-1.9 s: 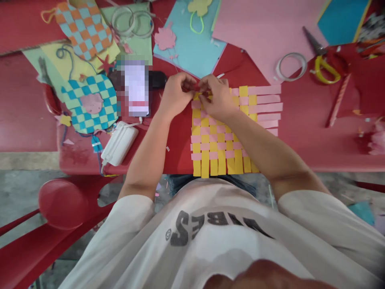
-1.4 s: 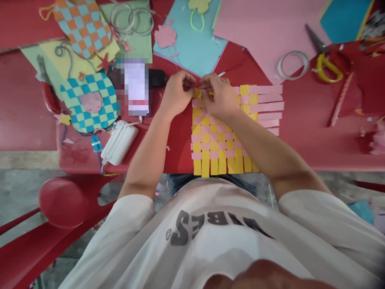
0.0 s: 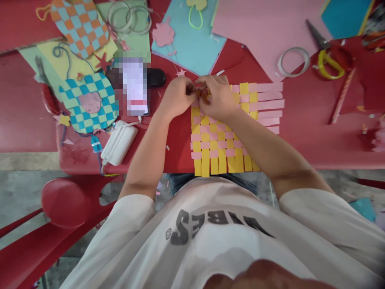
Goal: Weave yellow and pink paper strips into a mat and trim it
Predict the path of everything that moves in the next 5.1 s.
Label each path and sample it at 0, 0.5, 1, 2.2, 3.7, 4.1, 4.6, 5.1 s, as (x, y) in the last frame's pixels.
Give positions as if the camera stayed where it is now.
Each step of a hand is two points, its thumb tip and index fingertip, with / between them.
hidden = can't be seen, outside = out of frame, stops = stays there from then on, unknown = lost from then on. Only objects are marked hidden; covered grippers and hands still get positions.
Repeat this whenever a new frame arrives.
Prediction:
left hand: (197, 97)/(192, 95) (198, 95)/(195, 95) (198, 82)/(194, 87) (193, 92)/(198, 90) (195, 92)/(194, 94) (195, 93)/(194, 93) (194, 92)/(201, 87) (196, 96)/(199, 100)
right hand: (192, 99)/(194, 89) (197, 94)/(201, 94) (195, 92)/(200, 95) (198, 91)/(201, 94) (199, 91)/(200, 93) (200, 93)/(200, 91) (200, 93)/(200, 95) (202, 92)/(199, 97)

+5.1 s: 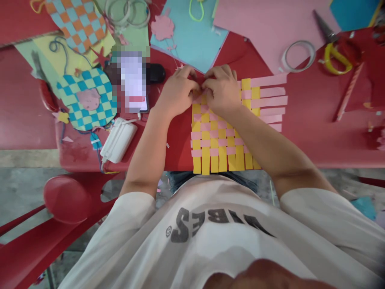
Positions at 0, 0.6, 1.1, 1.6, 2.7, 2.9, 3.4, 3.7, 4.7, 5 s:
left hand: (196, 93)/(200, 96) (205, 95)/(200, 93) (205, 101)/(205, 83) (210, 109)/(208, 82) (212, 107)/(207, 80) (212, 102)/(212, 76) (224, 116)/(230, 92) (222, 113)/(228, 90) stops
right hand: (202, 88)/(199, 93) outside unknown

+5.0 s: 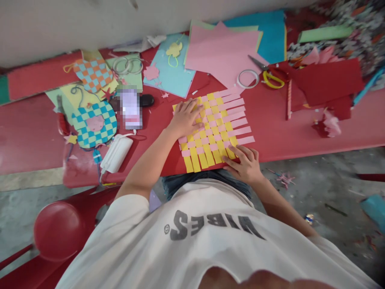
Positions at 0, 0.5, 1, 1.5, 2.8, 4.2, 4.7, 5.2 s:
white tape roll: (247, 79) (247, 79) (247, 79) (247, 79) (247, 79) (249, 77) (212, 104) (213, 103)
left hand: (202, 124)/(203, 107) (201, 124)/(200, 103) (202, 124)/(200, 104) (202, 124)/(201, 104) (190, 113)/(186, 99) (177, 103)/(178, 97) (209, 120)/(204, 97) (207, 119)/(202, 106)
right hand: (224, 165)/(223, 157) (215, 167)/(214, 157) (217, 164)/(214, 158) (217, 164)/(214, 159) (208, 168)/(202, 158) (242, 83)/(246, 87) (209, 115)/(211, 118) (207, 117)/(210, 122)

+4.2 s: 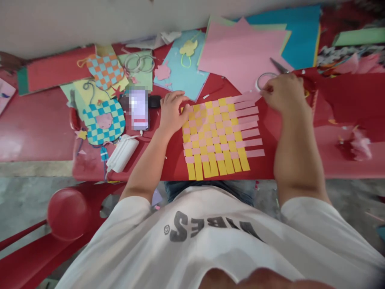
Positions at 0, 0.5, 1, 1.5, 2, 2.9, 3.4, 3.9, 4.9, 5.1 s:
white tape roll: (268, 83) (223, 115) (224, 113) (227, 112) (224, 117) (264, 97) (283, 87) stops
left hand: (186, 106)/(187, 100) (219, 130)/(215, 106) (216, 129)/(212, 115) (213, 123)/(216, 118) (219, 127)/(212, 130) (176, 152)/(170, 137) (189, 165)/(186, 155) (190, 165)/(185, 153) (193, 163)/(185, 136) (192, 160)/(184, 135)
right hand: (259, 89)/(262, 94) (218, 124)/(220, 127) (216, 126)/(219, 131) (215, 123)/(223, 129) (212, 131)/(222, 138) unknown

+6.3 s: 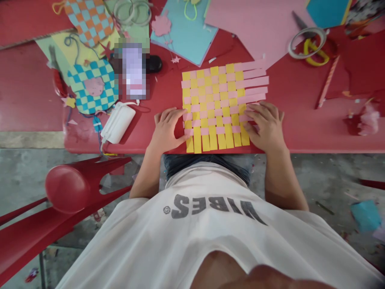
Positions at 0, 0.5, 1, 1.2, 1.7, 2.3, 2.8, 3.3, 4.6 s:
left hand: (188, 135)/(187, 112) (188, 135)/(191, 111) (189, 135)/(195, 112) (189, 135)/(195, 112) (189, 135)/(196, 112) (194, 137)/(195, 111) (195, 135)/(191, 113) (203, 158)/(208, 148) (202, 154)/(210, 144)
right hand: (244, 124)/(242, 113) (242, 125)/(239, 116) (242, 127)/(239, 116) (241, 126)/(239, 116) (243, 126)/(240, 117) (248, 124)/(247, 109) (250, 124)/(249, 108) (257, 128)/(253, 126) (234, 135)/(234, 137)

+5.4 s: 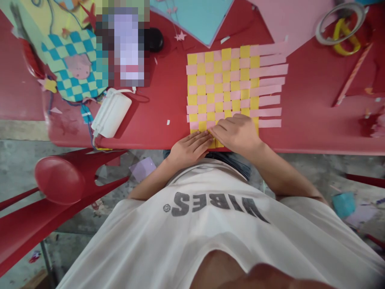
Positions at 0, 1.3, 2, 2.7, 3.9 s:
left hand: (208, 151)/(215, 142) (207, 151)/(215, 141) (206, 152)/(215, 142) (245, 154)/(262, 147) (234, 155)/(251, 144)
right hand: (217, 126)/(219, 135) (235, 125)/(242, 136) (232, 130)/(233, 133) (268, 126)/(264, 126) (261, 122)/(258, 122)

